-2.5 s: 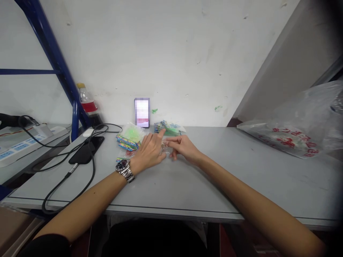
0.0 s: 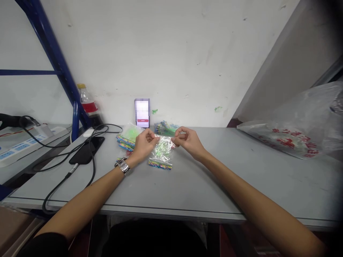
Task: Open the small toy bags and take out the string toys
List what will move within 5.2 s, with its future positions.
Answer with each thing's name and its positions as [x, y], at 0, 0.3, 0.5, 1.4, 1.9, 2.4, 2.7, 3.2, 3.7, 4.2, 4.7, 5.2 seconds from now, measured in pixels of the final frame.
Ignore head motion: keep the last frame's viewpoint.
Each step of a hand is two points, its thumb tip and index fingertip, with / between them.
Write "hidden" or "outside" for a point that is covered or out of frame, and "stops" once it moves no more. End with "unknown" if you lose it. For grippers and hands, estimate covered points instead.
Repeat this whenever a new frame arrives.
clear toy bag with green string toy: [162, 152] [163, 152] [165, 148] [131, 138] [131, 138] [130, 138] [130, 138] [130, 138] [130, 138] [130, 138] hidden hidden
clear toy bag with colorful header: hidden hidden hidden hidden hidden hidden hidden hidden hidden hidden [170, 137] [175, 146]
left hand: [161, 138]/[154, 138] [159, 137]/[153, 136] [162, 137]/[157, 137] [126, 128]/[124, 127] [123, 126]/[119, 125] [121, 124]/[115, 126] [151, 133]/[148, 134] [159, 149]/[157, 150] [155, 147]/[153, 146] [157, 148]/[156, 147] [163, 147]/[164, 141] [158, 149]/[161, 152]
right hand: [169, 140]/[176, 137] [171, 140]/[171, 141] [173, 137]/[174, 137] [177, 133]/[176, 133] [179, 133]/[176, 134] [179, 134]/[176, 131] [177, 138]/[175, 133] [180, 138]/[178, 133] [187, 138]/[182, 138] [188, 138]/[184, 137] [176, 136]/[175, 137] [183, 134]/[176, 137]

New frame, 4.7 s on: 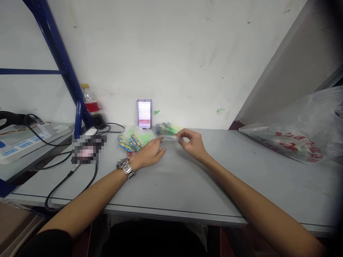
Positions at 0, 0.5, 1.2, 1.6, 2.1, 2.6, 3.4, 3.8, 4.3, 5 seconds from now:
clear toy bag with colorful header: [171, 138] [177, 148] [174, 158] [174, 158] [174, 155] [179, 152] [181, 154] [179, 154] [178, 154] [181, 153]
blue string toy: hidden [175, 145] [172, 156] [172, 156] [172, 153] [176, 151] [177, 153] [175, 152] [173, 153] [166, 151]
left hand: [164, 148]/[166, 142] [160, 150]/[162, 153] [168, 146]/[166, 139] [163, 145]/[164, 138] [160, 143]/[160, 148] [162, 143]/[160, 150] [165, 149]/[163, 147] [167, 148]/[164, 146] [170, 146]/[168, 151] [165, 145]/[160, 147]
right hand: [178, 138]/[177, 138] [184, 136]/[177, 138] [170, 147]/[169, 140] [169, 147]/[170, 139] [174, 146]/[173, 146] [179, 145]/[178, 146] [175, 141]/[178, 146] [175, 139]/[177, 144] [173, 141]/[174, 145] [182, 144]/[178, 147]

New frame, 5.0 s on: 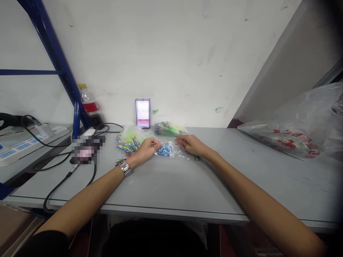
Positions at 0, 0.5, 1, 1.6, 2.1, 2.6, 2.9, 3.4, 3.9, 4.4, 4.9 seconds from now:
blue string toy: [165, 150] [160, 144] [157, 141] [160, 142] [162, 146] [164, 147] stops
left hand: [164, 144]/[159, 147] [159, 138]/[155, 141] [154, 134]/[151, 137] [159, 137]/[155, 140] [167, 144]/[156, 147] [166, 142]/[159, 147] [165, 145]/[157, 149] [163, 144]/[155, 148] [156, 145]/[152, 149] [157, 149]/[158, 150] [159, 149]/[160, 151]
right hand: [181, 143]/[177, 146] [182, 141]/[176, 142] [178, 150]/[169, 146] [170, 145]/[164, 137] [166, 152]/[159, 141] [166, 145]/[164, 139] [168, 148]/[165, 139] [173, 147]/[166, 142] [176, 148]/[174, 150] [175, 151]/[174, 153] [171, 147]/[174, 151]

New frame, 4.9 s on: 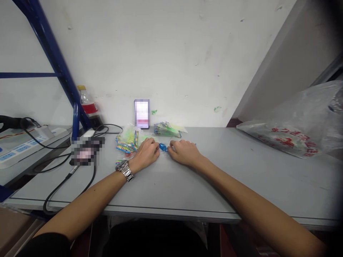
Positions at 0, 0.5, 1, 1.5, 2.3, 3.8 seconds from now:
blue string toy: [163, 148] [163, 147] [169, 140] [168, 138] [165, 143] [163, 145]
left hand: [158, 149]/[159, 151] [158, 149]/[160, 152] [158, 150]/[160, 153] [161, 143]/[162, 145] [164, 144]/[166, 147] [167, 148]/[168, 148]
right hand: [170, 147]/[173, 151] [166, 150]/[167, 149] [174, 138]/[173, 141] [172, 135]/[173, 137] [168, 142]/[174, 144] [168, 145]/[171, 147]

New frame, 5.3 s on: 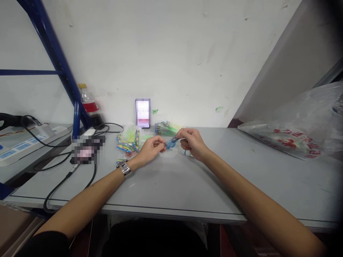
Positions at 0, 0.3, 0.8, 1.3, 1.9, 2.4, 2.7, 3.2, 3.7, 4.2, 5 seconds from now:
blue string toy: [170, 144] [170, 142] [170, 144] [170, 144] [171, 142] [172, 142] [171, 144] [172, 145] [174, 151] [174, 150] [177, 148]
left hand: [165, 145]/[165, 146] [164, 141]/[164, 143] [168, 142]/[165, 143] [170, 143]/[168, 144] [169, 145]/[166, 143] [164, 144]/[166, 143] [168, 144]/[166, 141] [167, 146]/[169, 143] [170, 154]/[172, 141] [173, 156]/[173, 148] [173, 158]/[173, 146]
right hand: [177, 136]/[181, 138] [177, 136]/[180, 139] [174, 138]/[177, 140] [172, 140]/[175, 142] [176, 138]/[179, 141] [177, 138]/[181, 141] [175, 140]/[176, 143] [174, 140]/[177, 143] [177, 146]/[180, 148] [177, 146]/[180, 149] [182, 141]/[186, 145]

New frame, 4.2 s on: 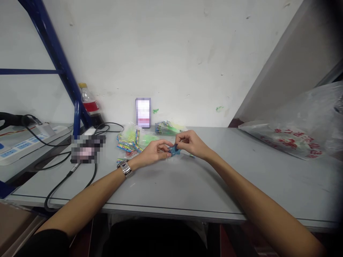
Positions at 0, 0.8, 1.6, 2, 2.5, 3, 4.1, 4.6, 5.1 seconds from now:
blue string toy: [174, 150] [177, 148] [177, 151] [176, 151] [176, 148] [178, 150] [181, 141] [177, 144] [165, 154]
left hand: [174, 156]/[174, 148] [173, 158]/[173, 146] [175, 153]/[172, 146] [172, 150]/[171, 144] [170, 148]/[169, 144] [164, 147]/[169, 147] [165, 155]/[165, 155] [168, 160]/[168, 152] [169, 164]/[165, 136]
right hand: [177, 146]/[181, 149] [182, 141]/[186, 144] [179, 145]/[179, 148] [180, 145]/[181, 148] [180, 144]/[182, 146] [181, 145]/[183, 147] [185, 139]/[186, 141] [180, 140]/[181, 144] [169, 149]/[172, 153]

